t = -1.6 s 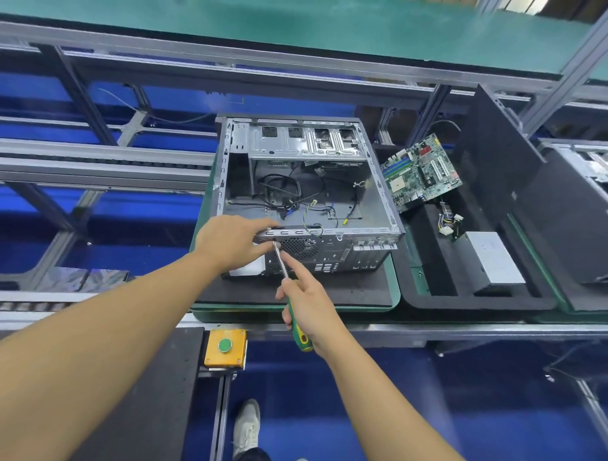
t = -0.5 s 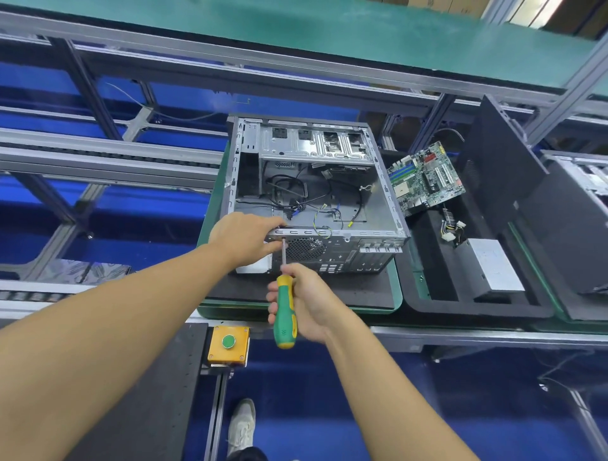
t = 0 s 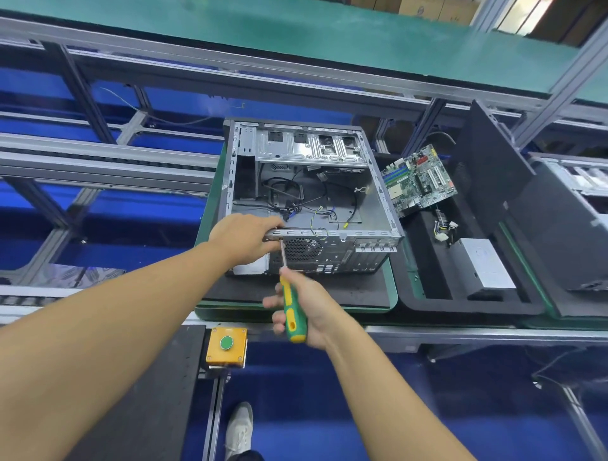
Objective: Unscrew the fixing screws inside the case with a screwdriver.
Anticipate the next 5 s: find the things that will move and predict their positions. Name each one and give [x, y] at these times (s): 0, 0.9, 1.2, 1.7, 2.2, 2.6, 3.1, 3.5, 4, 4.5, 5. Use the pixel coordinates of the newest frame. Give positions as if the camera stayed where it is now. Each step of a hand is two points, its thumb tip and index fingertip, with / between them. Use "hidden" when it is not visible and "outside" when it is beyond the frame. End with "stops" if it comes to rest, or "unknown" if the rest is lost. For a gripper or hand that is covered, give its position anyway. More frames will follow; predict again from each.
right hand: [279, 272]/[273, 291] [285, 286]/[282, 296] [290, 284]/[269, 296] [281, 285]/[274, 296] [281, 286]/[285, 294] [282, 292]/[288, 293] [279, 284]/[283, 293] [287, 280]/[270, 291] [287, 285]/[268, 291] [286, 286]/[268, 290] [283, 280]/[270, 286]

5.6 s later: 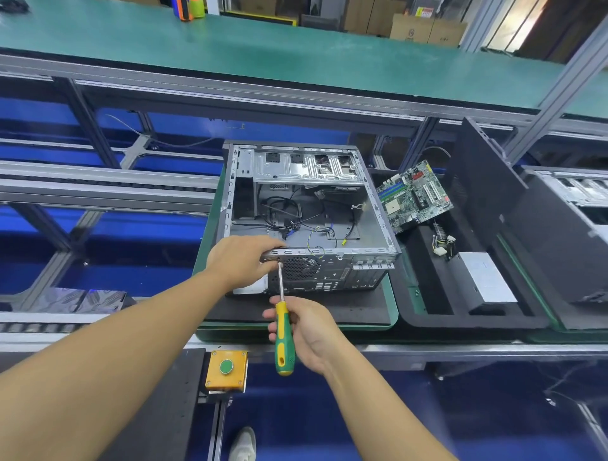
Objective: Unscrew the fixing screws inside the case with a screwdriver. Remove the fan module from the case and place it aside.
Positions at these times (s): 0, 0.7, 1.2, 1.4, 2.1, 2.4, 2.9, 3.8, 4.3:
green and yellow screwdriver: [283, 325] [282, 325] [287, 325] [288, 324] [294, 333] [323, 309] [364, 284] [438, 294] [425, 240]
left hand: [279, 260]/[283, 244] [280, 260]/[280, 244] [278, 259]/[284, 245] [275, 261]/[285, 251] [275, 262]/[291, 249] [306, 250]/[309, 243] [348, 251]/[357, 244] [309, 252]/[305, 257] [288, 240]/[280, 246]
right hand: [279, 304]/[268, 303] [276, 298]/[264, 297] [268, 297]/[270, 294] [268, 298]/[270, 295] [272, 306]/[270, 300] [309, 275]/[310, 277] [344, 254]/[352, 256] [425, 283]/[425, 285] [406, 223]/[404, 229]

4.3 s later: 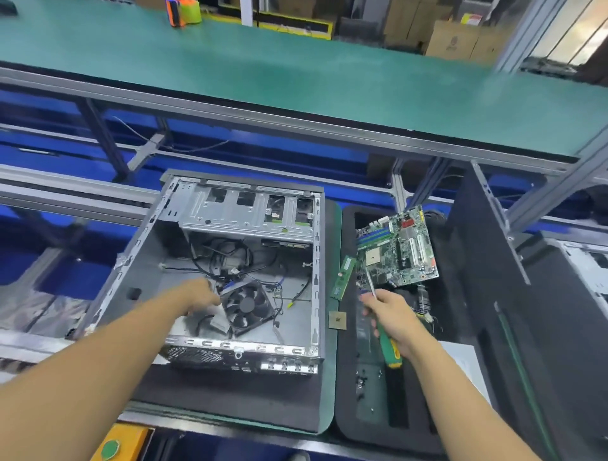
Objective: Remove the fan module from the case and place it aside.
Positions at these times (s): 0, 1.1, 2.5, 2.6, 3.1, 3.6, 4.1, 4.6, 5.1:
green and yellow screwdriver: [383, 326] [279, 288] [429, 284] [453, 302] [433, 363] [434, 361] [466, 321] [407, 314] [389, 318]
black cooling fan: [247, 306] [249, 284] [394, 238] [414, 263] [400, 356] [408, 345] [432, 307] [392, 318] [394, 297]
left hand: [217, 298]/[211, 301] [250, 272]/[249, 256] [343, 260]/[358, 228] [345, 290]/[357, 277] [349, 304]/[349, 311] [367, 353]/[363, 342] [387, 346]/[393, 319] [402, 396]/[387, 369] [393, 376]/[381, 376]
right hand: [363, 299]/[360, 306] [253, 278]/[262, 252] [413, 254]/[420, 221] [434, 274]/[438, 252] [409, 344]/[403, 326] [415, 335]/[413, 316] [445, 295]/[446, 281] [388, 305]/[385, 283] [386, 315]/[387, 303]

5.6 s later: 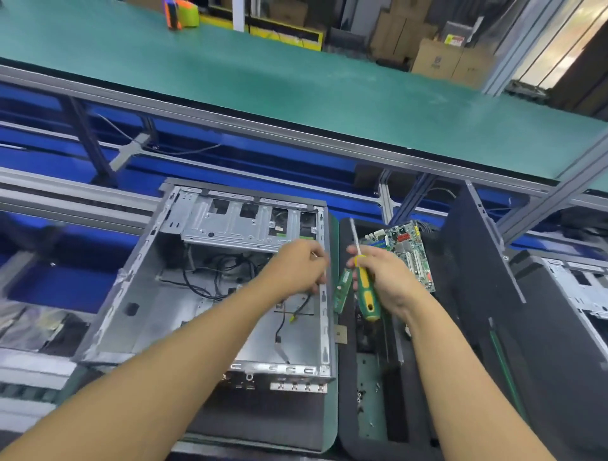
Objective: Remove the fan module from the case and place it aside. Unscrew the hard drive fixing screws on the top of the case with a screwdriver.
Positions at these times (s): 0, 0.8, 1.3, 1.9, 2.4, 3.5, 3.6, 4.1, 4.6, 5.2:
green and yellow screwdriver: [364, 279] [266, 275] [273, 317] [305, 242] [310, 205] [304, 200] [303, 202] [304, 201] [296, 197] [298, 197]
left hand: [320, 261]/[328, 266] [233, 266]/[234, 267] [234, 313]/[230, 330] [269, 244]/[277, 240] [283, 239]/[289, 233] [282, 235]/[286, 234] stops
right hand: [356, 263]/[345, 255] [279, 278]/[283, 267] [286, 296]/[292, 299] [313, 224]/[320, 228] [311, 191]/[318, 197] [301, 187]/[311, 190] [300, 189]/[311, 192] [302, 188]/[313, 190] [284, 184]/[307, 184] [284, 175]/[317, 178]

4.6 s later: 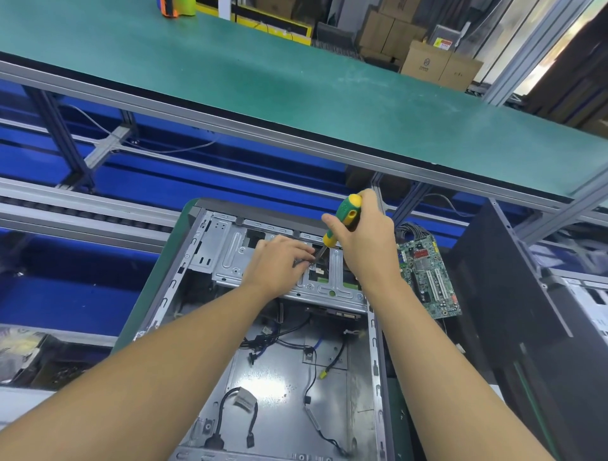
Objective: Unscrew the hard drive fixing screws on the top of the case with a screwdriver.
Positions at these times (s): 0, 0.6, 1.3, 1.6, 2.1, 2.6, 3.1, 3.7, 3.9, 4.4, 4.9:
green and yellow screwdriver: [339, 226] [339, 226] [331, 226] [333, 229] [325, 228] [329, 231] [332, 232] stops
right hand: [326, 212]/[351, 213] [325, 201]/[361, 205] [320, 194]/[346, 204] [334, 213]/[332, 211] [321, 210]/[321, 196] [330, 213]/[323, 200] [333, 215]/[331, 203] [323, 210]/[332, 202] [336, 192]/[339, 199] [335, 198]/[345, 192] [335, 203]/[331, 200]

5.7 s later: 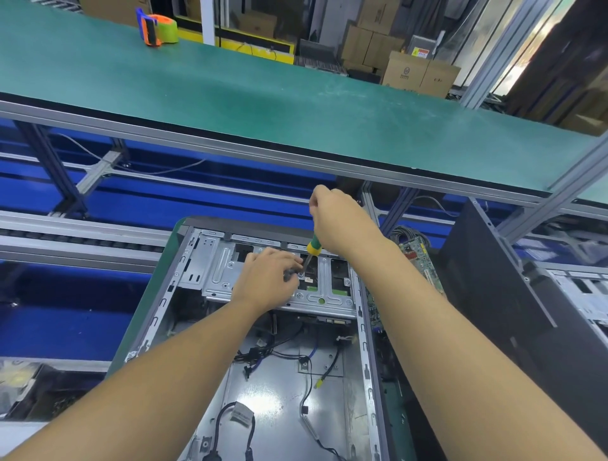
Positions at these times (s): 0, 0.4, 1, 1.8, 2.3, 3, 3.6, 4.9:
green and yellow screwdriver: [314, 243] [311, 248] [313, 244] [431, 244] [497, 329] [397, 264] [386, 271] [378, 272]
left hand: [294, 273]/[301, 272] [294, 273]/[301, 270] [303, 273]/[301, 269] [366, 301]/[367, 299] [429, 396]/[427, 392] [315, 295]/[324, 279] [350, 296]/[352, 298] [343, 301]/[353, 301]
right hand: [315, 209]/[315, 207] [298, 204]/[320, 201] [316, 214]/[313, 201] [442, 224]/[445, 221] [500, 308]/[502, 305] [401, 241]/[412, 242] [377, 249]/[397, 247] [380, 251]/[367, 244]

